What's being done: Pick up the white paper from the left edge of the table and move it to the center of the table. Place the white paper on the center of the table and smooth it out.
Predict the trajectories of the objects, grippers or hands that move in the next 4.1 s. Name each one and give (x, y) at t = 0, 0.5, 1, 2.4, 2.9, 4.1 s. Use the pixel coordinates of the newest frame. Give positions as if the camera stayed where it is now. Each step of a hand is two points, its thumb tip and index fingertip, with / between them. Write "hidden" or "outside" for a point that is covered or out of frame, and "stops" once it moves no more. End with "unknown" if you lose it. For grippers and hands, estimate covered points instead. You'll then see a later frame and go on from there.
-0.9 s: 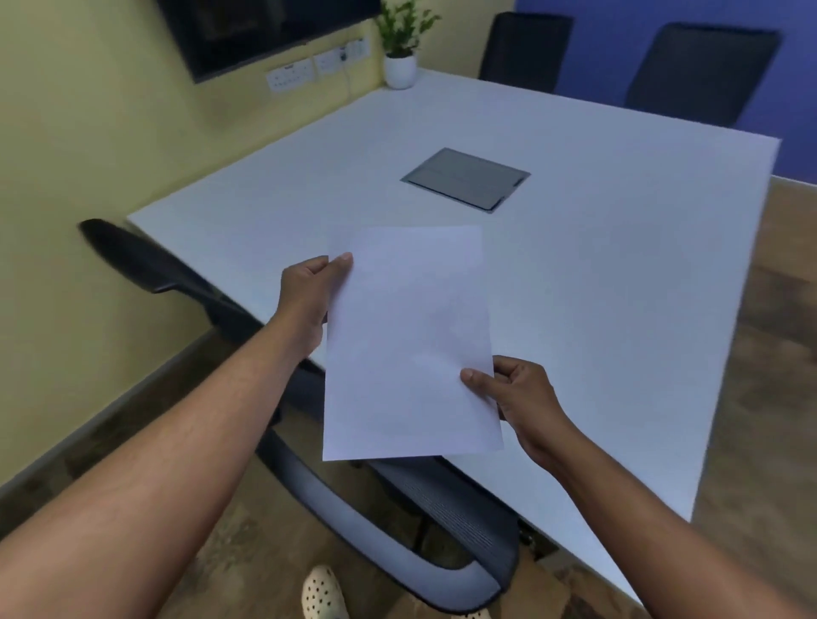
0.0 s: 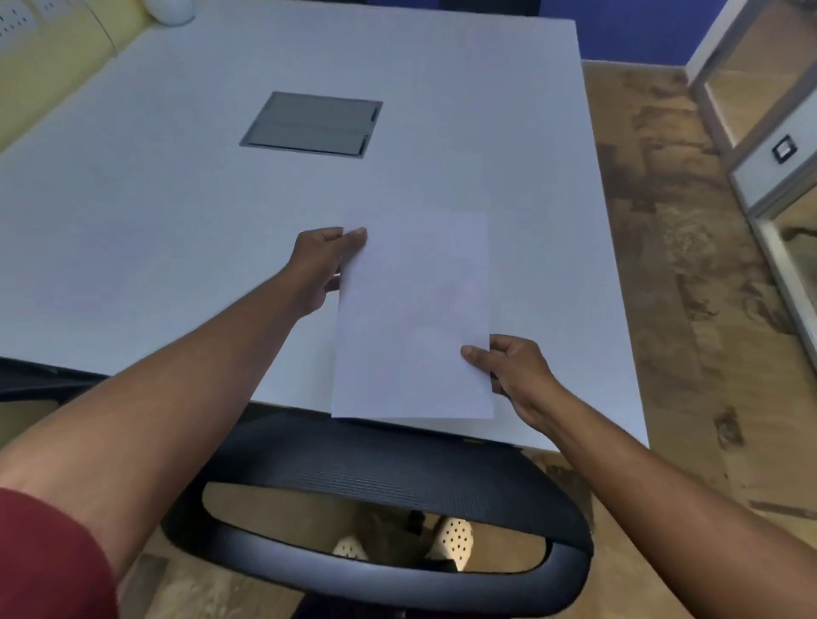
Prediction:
white sheet of paper: (414, 311) (415, 322) (414, 331) (413, 308) stops
left hand: (368, 234)/(366, 245) (372, 289)/(374, 280) (378, 305)/(378, 292) (370, 347)/(377, 313) (369, 352)/(379, 310) (370, 343)/(379, 301)
right hand: (463, 350)/(464, 345) (452, 360)/(455, 362) (448, 373)/(466, 360) (446, 365)/(453, 334) (445, 363)/(453, 333) (453, 341)/(465, 304)

